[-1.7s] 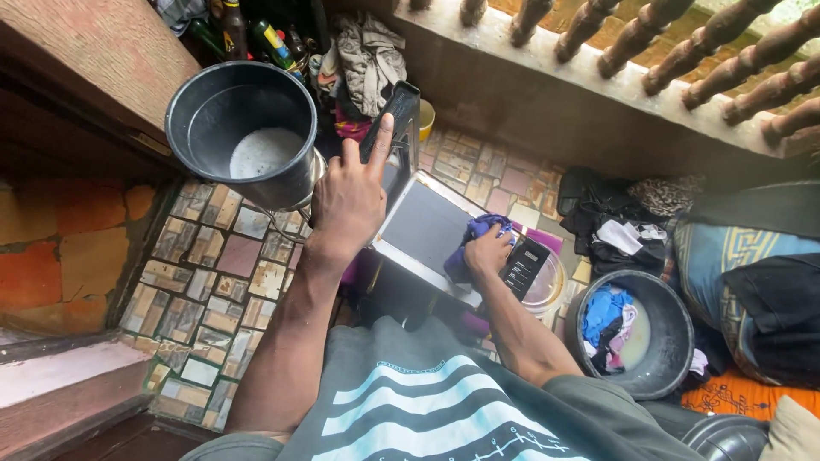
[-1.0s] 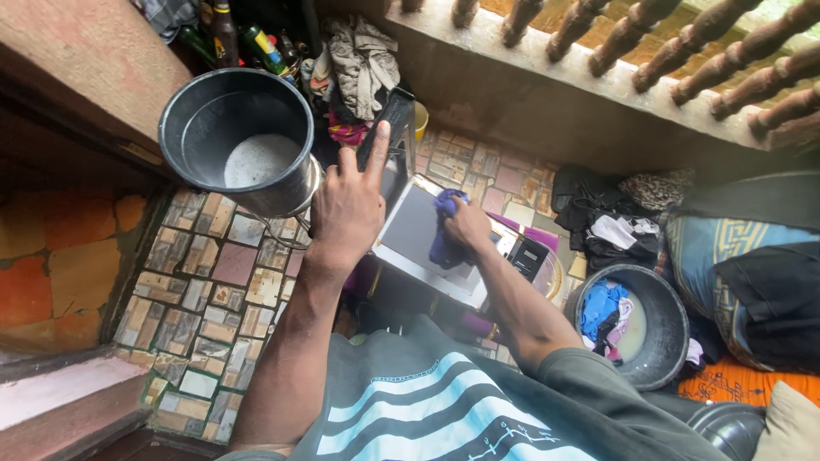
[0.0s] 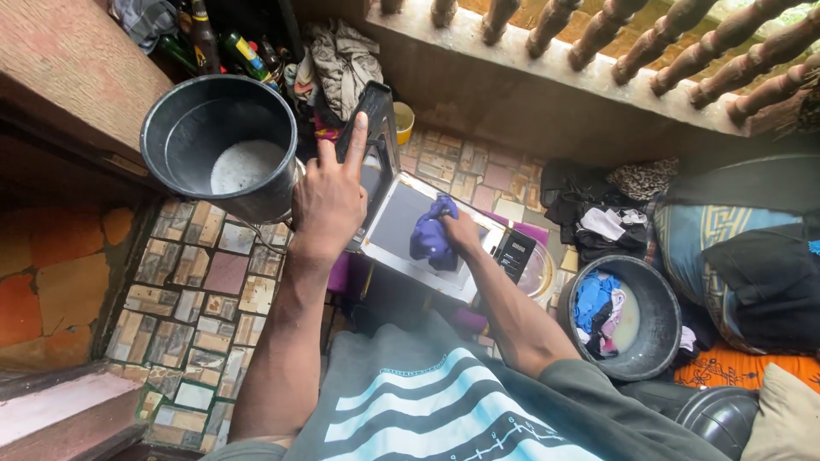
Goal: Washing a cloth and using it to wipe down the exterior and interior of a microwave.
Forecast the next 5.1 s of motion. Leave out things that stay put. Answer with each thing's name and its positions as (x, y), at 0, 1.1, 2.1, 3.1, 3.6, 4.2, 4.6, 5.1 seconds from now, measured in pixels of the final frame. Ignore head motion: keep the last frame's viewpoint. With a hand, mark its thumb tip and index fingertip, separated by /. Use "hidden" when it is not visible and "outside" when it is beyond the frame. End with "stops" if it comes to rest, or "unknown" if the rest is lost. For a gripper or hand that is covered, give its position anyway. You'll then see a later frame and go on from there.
purple cloth: (433, 233) (457, 242) (390, 216) (369, 244) (405, 208) (366, 242) (406, 212) (384, 232)
left hand: (351, 185)/(360, 113) (354, 187)/(365, 119) (348, 185)/(350, 117) (337, 194)/(342, 129) (349, 183)/(355, 120) (341, 185)/(347, 116) (355, 169)/(360, 110) (349, 161)/(356, 108)
right hand: (446, 217)/(448, 219) (475, 229)/(504, 226) (387, 227)/(383, 197) (380, 251)/(360, 238) (406, 203)/(404, 171) (384, 255)/(362, 241) (409, 205)/(406, 179) (396, 231)/(373, 220)

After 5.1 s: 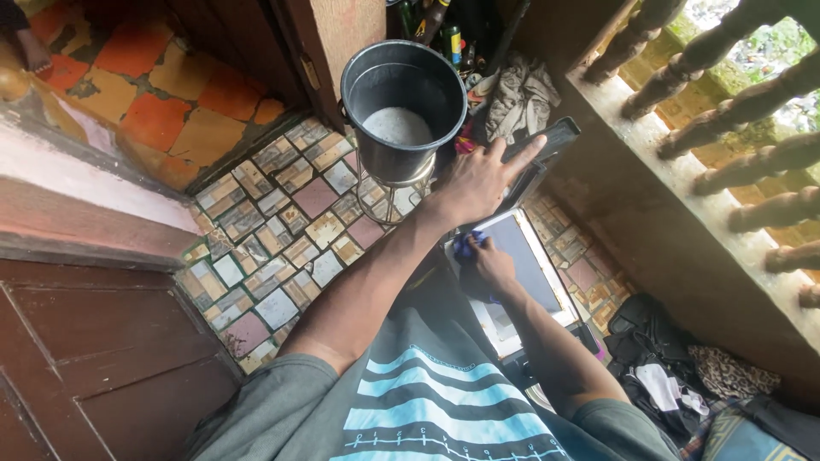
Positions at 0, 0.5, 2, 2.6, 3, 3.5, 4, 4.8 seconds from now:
purple cloth: (469, 251) (501, 250) (454, 251) (486, 290) (506, 285) (490, 265) (509, 272) (507, 205)
left hand: (501, 175)/(543, 139) (495, 179)/(547, 141) (505, 189)/(547, 145) (499, 194)/(547, 143) (499, 200)/(551, 146) (499, 198)/(553, 146) (504, 200)/(554, 144) (499, 207)/(547, 147)
right hand: (479, 257)/(467, 235) (497, 239)/(501, 218) (454, 248)/(461, 246) (488, 302)/(485, 279) (521, 281)/(516, 276) (509, 264)/(496, 267) (534, 287)/(531, 264) (495, 208)/(513, 205)

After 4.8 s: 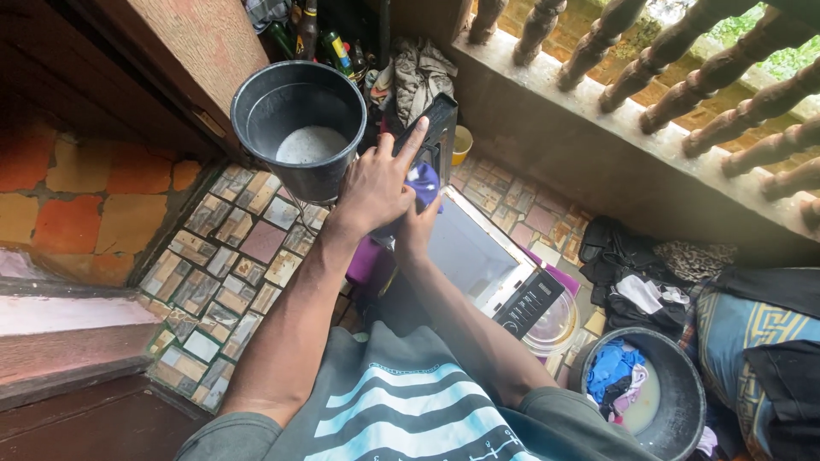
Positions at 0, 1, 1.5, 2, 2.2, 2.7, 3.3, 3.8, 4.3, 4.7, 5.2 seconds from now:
purple cloth: (422, 183) (434, 192) (422, 181) (426, 193) (426, 204) (446, 211) (410, 228) (436, 211) (424, 208) (454, 163) (448, 137)
right hand: (409, 190)/(429, 181) (425, 187)/(434, 175) (411, 185)/(430, 164) (401, 223)/(396, 204) (407, 237)/(402, 211) (423, 236)/(407, 215) (406, 240)/(408, 218) (435, 208)/(437, 185) (439, 188)/(432, 181) (461, 159)/(457, 144) (446, 150)/(471, 125)

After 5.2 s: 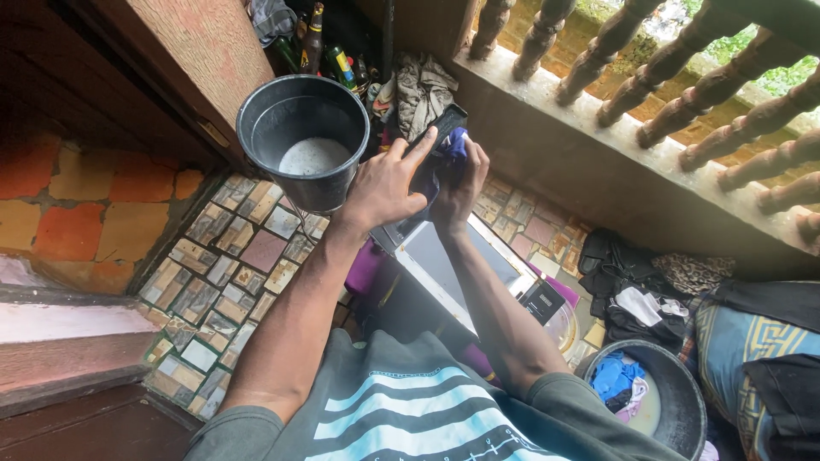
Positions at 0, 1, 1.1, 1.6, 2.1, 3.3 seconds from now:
purple cloth: (450, 151) (445, 168) (443, 178) (449, 153) (433, 213) (438, 239)
right hand: (448, 163)/(472, 139) (462, 169)/(472, 131) (459, 173)/(469, 146) (459, 162)/(470, 127) (449, 197)/(460, 177) (447, 218)/(449, 199)

